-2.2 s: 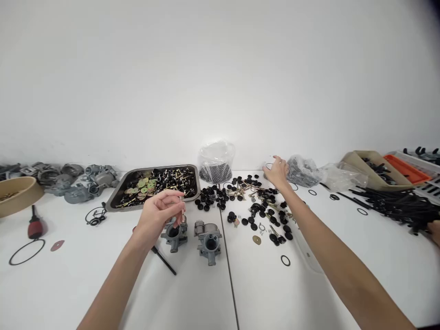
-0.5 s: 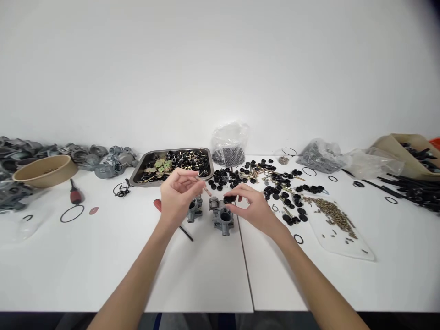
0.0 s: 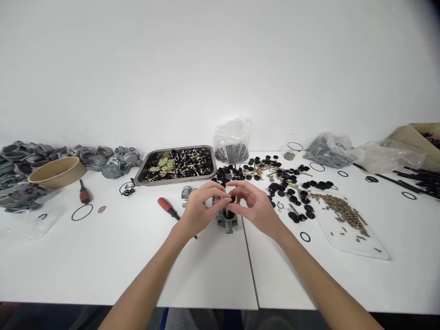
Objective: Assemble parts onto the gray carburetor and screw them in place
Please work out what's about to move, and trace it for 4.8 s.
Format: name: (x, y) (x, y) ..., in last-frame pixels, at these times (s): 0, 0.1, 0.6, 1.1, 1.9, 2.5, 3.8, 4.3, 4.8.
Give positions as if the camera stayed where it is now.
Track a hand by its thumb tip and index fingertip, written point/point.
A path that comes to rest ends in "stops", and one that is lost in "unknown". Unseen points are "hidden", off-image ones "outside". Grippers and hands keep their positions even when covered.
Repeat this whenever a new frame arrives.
gray carburetor: (227, 218) (227, 218) (227, 215) (231, 234) (227, 236) stops
brass shaft: (207, 206) (206, 208) (205, 222) (209, 232) (207, 234) (215, 239) (220, 242) stops
black plastic lever cap: (230, 197) (232, 197) (195, 212) (196, 223) (196, 230) (206, 240) (206, 241) stops
left hand: (227, 199)/(231, 197) (232, 206)/(238, 199) (200, 217)/(195, 209) (201, 230)/(194, 222) (202, 235)/(199, 231) (204, 247)/(211, 237) (204, 246)/(206, 240) (208, 249)/(211, 257) (209, 256)/(208, 242)
right hand: (228, 204)/(227, 186) (231, 200)/(230, 185) (229, 244)/(218, 196) (232, 262)/(221, 216) (227, 262)/(218, 217) (227, 265)/(216, 216) (225, 267)/(215, 220) (226, 266)/(216, 216) (228, 263)/(215, 219)

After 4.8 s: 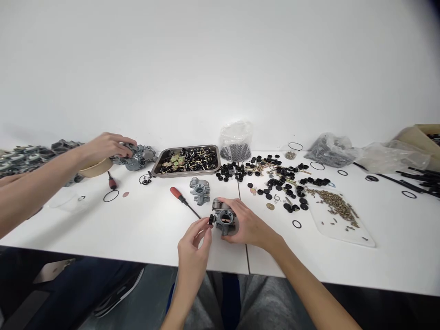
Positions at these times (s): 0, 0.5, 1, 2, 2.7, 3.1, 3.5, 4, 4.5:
left hand: (211, 227)/(211, 219) (213, 222)/(212, 213) (218, 230)/(209, 213) (210, 221)/(212, 217) (208, 223)/(210, 217) (188, 190)/(191, 188) (188, 170)/(192, 170) (187, 172)/(188, 171) (189, 172)/(189, 173)
right hand: (226, 235)/(217, 200) (225, 235)/(217, 201) (225, 235)/(217, 201) (225, 239)/(217, 201) (225, 239)/(217, 200) (226, 242)/(224, 195) (321, 206)/(327, 195) (279, 181)/(277, 176) (295, 178)/(293, 175)

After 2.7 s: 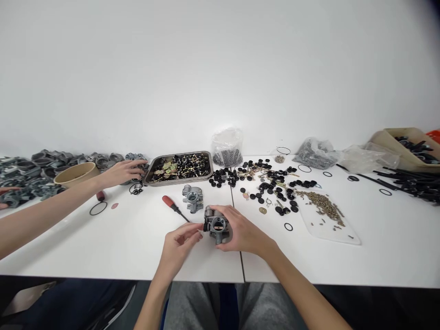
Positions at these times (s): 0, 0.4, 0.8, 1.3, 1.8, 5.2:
left hand: (201, 232)/(203, 225) (179, 199)/(183, 197) (180, 178)/(184, 177) (179, 179)/(180, 179) (181, 179)/(182, 181) unknown
right hand: (219, 248)/(210, 208) (220, 251)/(217, 202) (308, 208)/(313, 197) (268, 186)/(267, 180) (283, 182)/(281, 179) (335, 218)/(345, 240)

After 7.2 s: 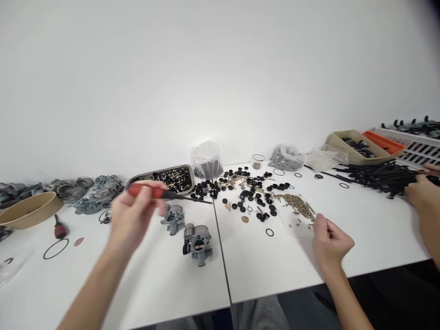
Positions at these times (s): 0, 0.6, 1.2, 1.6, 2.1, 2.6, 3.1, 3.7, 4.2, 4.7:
red-handled screwdriver: (169, 194) (259, 216) (262, 217) (243, 208) (163, 184) (170, 187) (166, 192) stops
left hand: (151, 185)/(157, 188) (252, 208)/(253, 213) (255, 208)/(254, 213) (235, 200)/(235, 204) (153, 174)/(156, 181) (160, 178)/(164, 185) (155, 185)/(161, 189) (161, 186)/(165, 191) (155, 184)/(159, 189) (159, 185)/(162, 190)
right hand: (317, 218)/(326, 240) (322, 217)/(333, 239) (321, 216)/(332, 239) (314, 215)/(326, 237) (216, 190)/(217, 183) (199, 191)/(201, 190) (201, 200)/(204, 198) (199, 204)/(201, 197) (203, 208)/(203, 207) (206, 212)/(203, 208)

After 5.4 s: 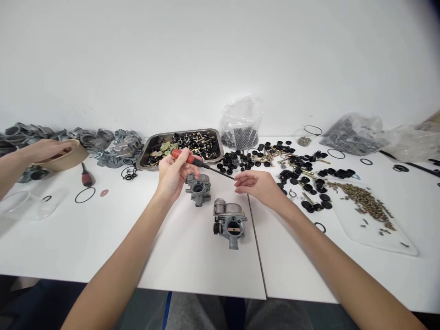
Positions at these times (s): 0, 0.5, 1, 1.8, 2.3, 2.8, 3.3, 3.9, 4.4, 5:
red-handled screwdriver: (199, 162) (200, 163) (201, 165) (203, 167) (180, 159) (200, 155) (197, 154) (210, 149) (206, 151) (230, 187)
small brass screw: (235, 181) (235, 181) (236, 183) (236, 186) (223, 187) (237, 203) (234, 202) (240, 195) (238, 195) (234, 224)
left hand: (192, 148)/(193, 156) (193, 149)/(194, 157) (196, 150)/(196, 160) (201, 152)/(200, 162) (170, 132)/(173, 146) (200, 117)/(193, 134) (197, 111)/(191, 132) (215, 108)/(207, 127) (208, 112)/(202, 128) (253, 164)/(244, 177)
right hand: (236, 190)/(234, 182) (236, 185)/(233, 167) (234, 183)/(235, 166) (235, 184)/(232, 164) (247, 199)/(232, 182) (239, 214)/(227, 193) (227, 210)/(224, 202) (235, 202)/(236, 202) (236, 205)/(234, 201) (237, 218)/(235, 217)

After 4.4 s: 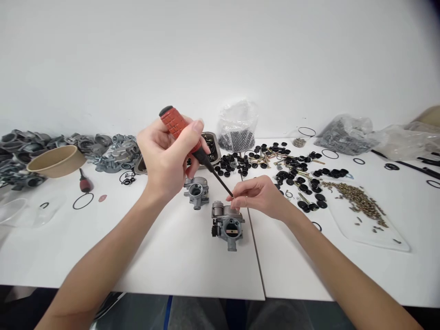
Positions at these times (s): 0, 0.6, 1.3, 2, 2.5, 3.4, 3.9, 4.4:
red-handled screwdriver: (201, 156) (226, 190) (213, 179) (218, 183) (220, 183) (222, 186) stops
small brass screw: (233, 197) (230, 225) (233, 224) (233, 223) (232, 223) (231, 229) stops
left hand: (202, 120)/(198, 134) (246, 168)/(238, 180) (223, 145)/(216, 162) (232, 150)/(224, 166) (239, 151)/(227, 164) (236, 156)/(228, 168) stops
right hand: (233, 207)/(230, 203) (234, 220)/(232, 219) (236, 237)/(227, 225) (232, 232)/(236, 229) (231, 233)/(228, 229) (241, 241)/(222, 217) (240, 238)/(228, 218) (240, 238)/(225, 216)

